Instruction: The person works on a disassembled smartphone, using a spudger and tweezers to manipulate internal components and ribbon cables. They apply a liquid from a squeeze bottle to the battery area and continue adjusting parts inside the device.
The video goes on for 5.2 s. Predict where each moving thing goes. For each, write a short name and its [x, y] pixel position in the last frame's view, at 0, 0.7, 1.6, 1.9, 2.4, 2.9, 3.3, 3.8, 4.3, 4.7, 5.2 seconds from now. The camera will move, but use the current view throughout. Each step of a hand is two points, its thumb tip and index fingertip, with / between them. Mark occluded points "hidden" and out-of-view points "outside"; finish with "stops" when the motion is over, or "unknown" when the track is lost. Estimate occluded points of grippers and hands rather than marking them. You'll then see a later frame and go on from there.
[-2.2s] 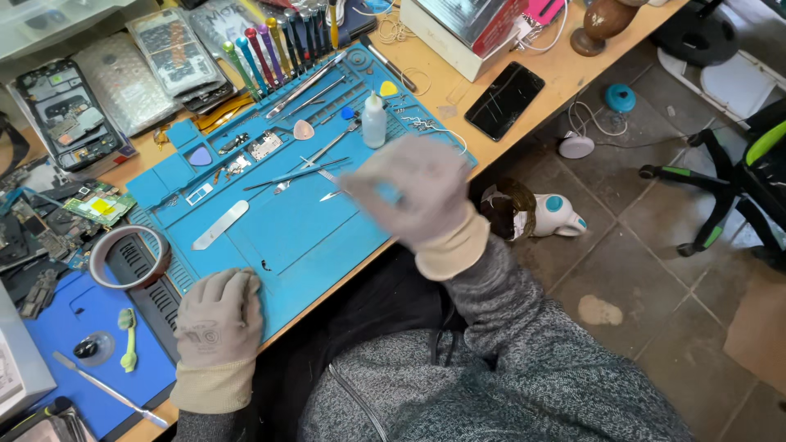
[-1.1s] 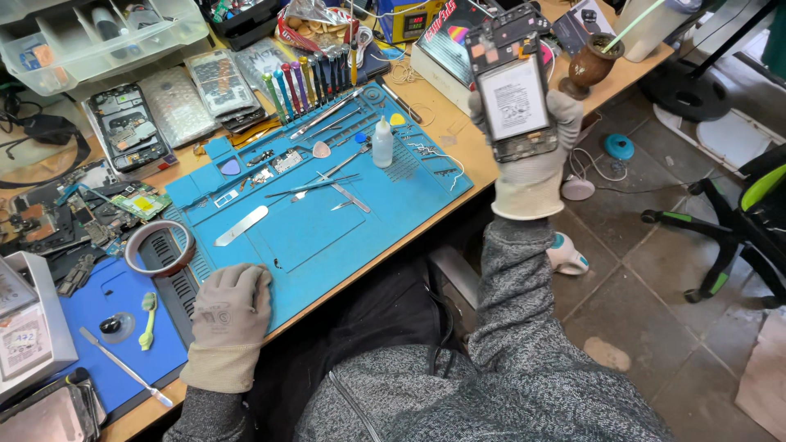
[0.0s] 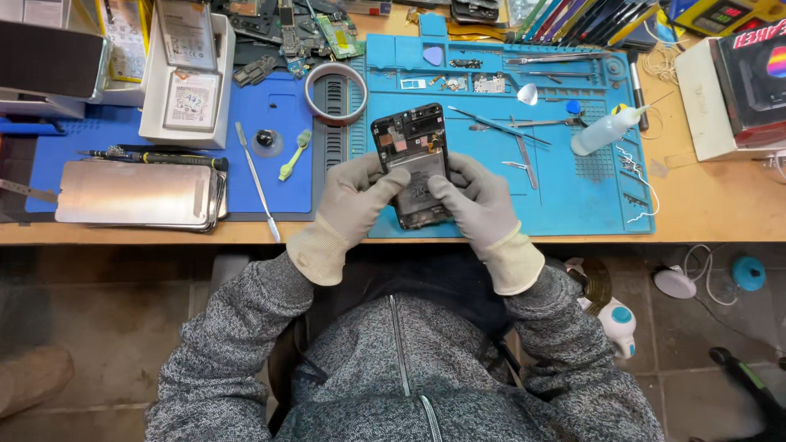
disassembled smartphone: [415, 167] [409, 160] [415, 155] [415, 157] [404, 156] [408, 173] [401, 166] [408, 167] [410, 138] [411, 136] [403, 115]
blue-handled double-ended spudger: [497, 125] [497, 125] [497, 125] [497, 125] [497, 125] [488, 118] [540, 76] [474, 39] [486, 55] [479, 66] [481, 60]
left hand: [408, 166]/[407, 171] [385, 150]/[383, 179] [413, 165]/[424, 142] [419, 178]/[412, 141] [405, 163]/[402, 143] [403, 168]/[407, 134] [394, 160]/[386, 132] [395, 166]/[406, 136] [419, 159]/[417, 136] [430, 175]/[431, 135] [412, 166]/[354, 95]
right hand: [429, 174]/[432, 153] [428, 182]/[417, 168] [439, 181]/[432, 160] [438, 181]/[430, 160] [463, 154]/[455, 142] [495, 120]/[501, 117] [526, 78]/[529, 72] [480, 34]/[457, 36] [470, 65]/[468, 58] [450, 80]/[461, 60] [468, 70]/[463, 80]

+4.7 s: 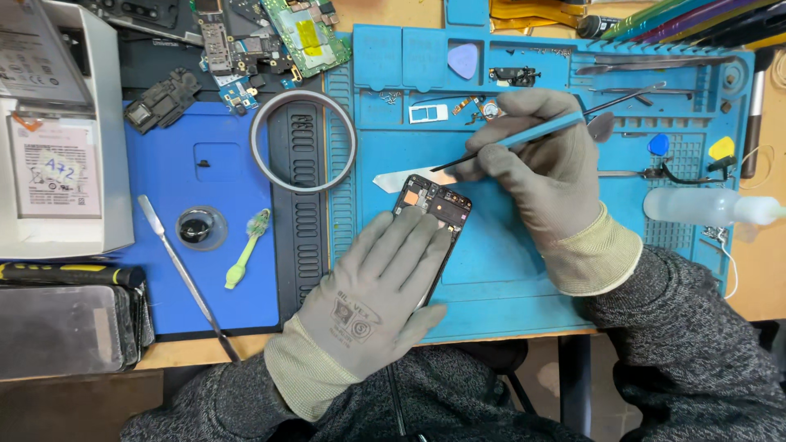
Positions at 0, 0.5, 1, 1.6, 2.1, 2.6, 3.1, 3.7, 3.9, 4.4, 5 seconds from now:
disassembled smartphone: [421, 246] [412, 252] [418, 270] [427, 268] [423, 267] [421, 261] [422, 251] [427, 245] stops
blue-handled double-ended spudger: [538, 130] [545, 135] [507, 149] [512, 146] [520, 133] [559, 132] [531, 127] [544, 135] [550, 138] [537, 131] [544, 134]
left hand: [447, 309]/[449, 233] [425, 354]/[330, 214] [408, 357]/[390, 242] [426, 353]/[394, 229] [426, 346]/[406, 225] [451, 351]/[431, 241] [463, 324]/[446, 218] [458, 306]/[439, 220] stops
right hand: [486, 149]/[507, 109] [524, 160]/[508, 152] [504, 175]/[473, 161] [500, 173]/[471, 154] [507, 148]/[476, 150] [517, 124]/[501, 123] [502, 128]/[500, 113] [512, 143]/[497, 117] [513, 144]/[500, 115] [502, 139]/[491, 113] [506, 140]/[497, 117]

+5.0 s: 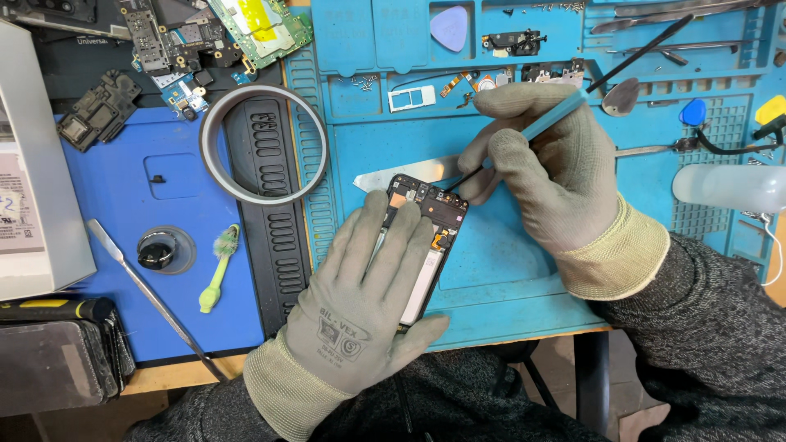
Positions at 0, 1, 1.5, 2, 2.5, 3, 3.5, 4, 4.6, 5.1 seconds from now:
blue-handled double-ended spudger: [548, 119] [584, 86] [544, 146] [542, 167] [552, 151] [549, 146] [542, 199] [553, 154] [550, 150] [545, 143]
right hand: [500, 131]/[490, 100] [585, 81]/[538, 75] [499, 140]/[517, 119] [493, 158]/[508, 156] [488, 141]/[552, 131] [489, 148]/[545, 137] [473, 204]/[554, 205] [502, 153]/[544, 135] [509, 146]/[560, 107] [518, 149]/[530, 59]

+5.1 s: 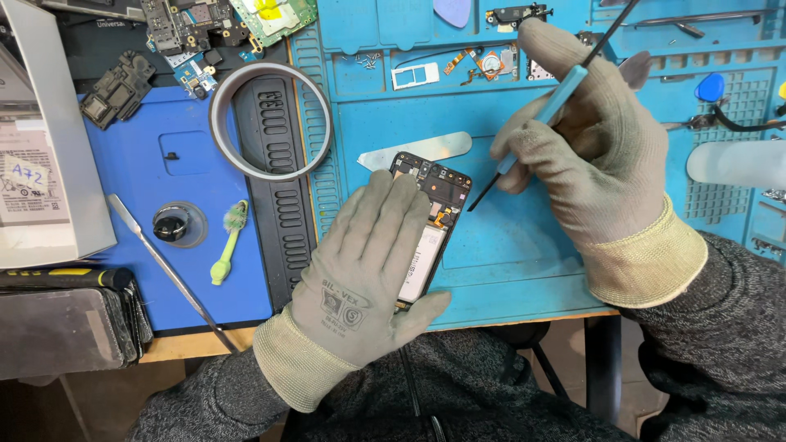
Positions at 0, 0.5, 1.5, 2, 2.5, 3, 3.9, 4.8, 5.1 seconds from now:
disassembled smartphone: [418, 232] [417, 232] [423, 231] [422, 229] [417, 229] [417, 230] [413, 240] [411, 253] [413, 249]
blue-handled double-ended spudger: [545, 117] [534, 126] [553, 117] [550, 127] [508, 213] [539, 111] [477, 186] stops
right hand: [518, 124]/[531, 33] [521, 134]/[506, 54] [523, 116]/[559, 92] [516, 124]/[548, 112] [474, 189]/[465, 193] [526, 94]/[555, 88] [503, 166]/[504, 96] [589, 190]/[626, 173] [577, 169]/[603, 158]

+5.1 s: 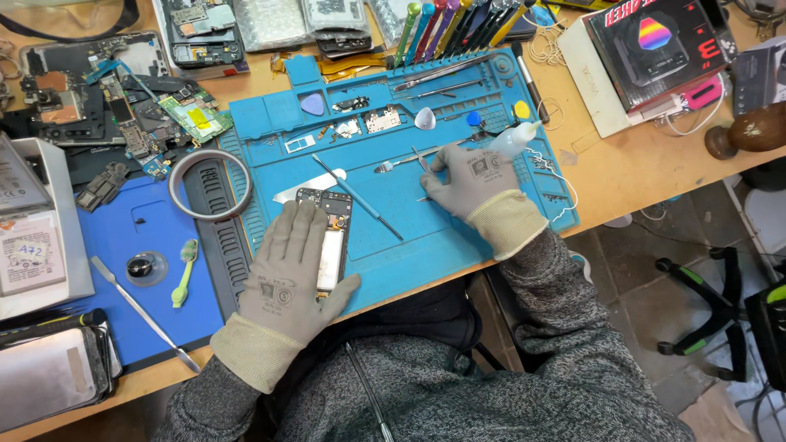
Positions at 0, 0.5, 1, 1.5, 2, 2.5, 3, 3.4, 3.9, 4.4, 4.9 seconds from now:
disassembled smartphone: [321, 243] [321, 243] [316, 245] [322, 244] [314, 262] [314, 262] [314, 262] [314, 262] [320, 247] [323, 226] [318, 223]
slim metal pry tool: [442, 90] [442, 90] [404, 86] [408, 86] [327, 261] [266, 266] [272, 238] [304, 201] [341, 133] [351, 149] [349, 166]
left hand: [358, 279]/[325, 208] [359, 278]/[326, 208] [355, 280]/[319, 210] [358, 280]/[324, 211] [316, 269]/[309, 248] [244, 266]/[276, 262] [236, 254]/[254, 229] [258, 260]/[269, 233] [353, 276]/[328, 214] [349, 256]/[327, 201] [342, 254]/[322, 200]
right hand: [425, 178]/[442, 170] [435, 117]/[442, 133] [437, 78]/[436, 89] [402, 50]/[403, 62] [305, 229]/[304, 222] [289, 270]/[308, 296] [308, 226]/[312, 230] [306, 178]/[303, 177] [385, 89]/[364, 113] [359, 146]/[383, 138] [351, 168]/[387, 175]

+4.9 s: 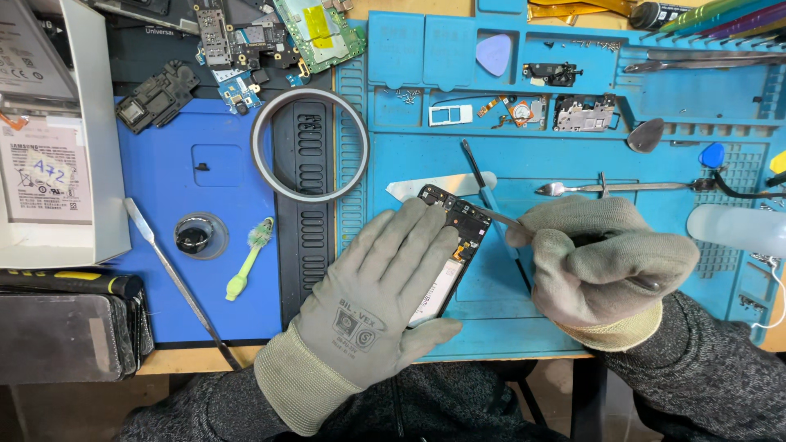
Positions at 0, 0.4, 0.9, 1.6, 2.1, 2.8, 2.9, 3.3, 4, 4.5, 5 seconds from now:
slim metal pry tool: [540, 233] [486, 271] [510, 269] [555, 184] [565, 204] [566, 190] [566, 189] [558, 213] [563, 219] [607, 169] [569, 144]
right hand: [542, 239]/[596, 274] [497, 284]/[507, 319] [502, 300]/[516, 330] [565, 162]/[605, 175] [572, 174]/[621, 206] [547, 172]/[611, 180] [543, 173]/[607, 182] [533, 202]/[578, 212] [543, 202]/[601, 234] [606, 156]/[607, 143] [527, 151]/[556, 122]

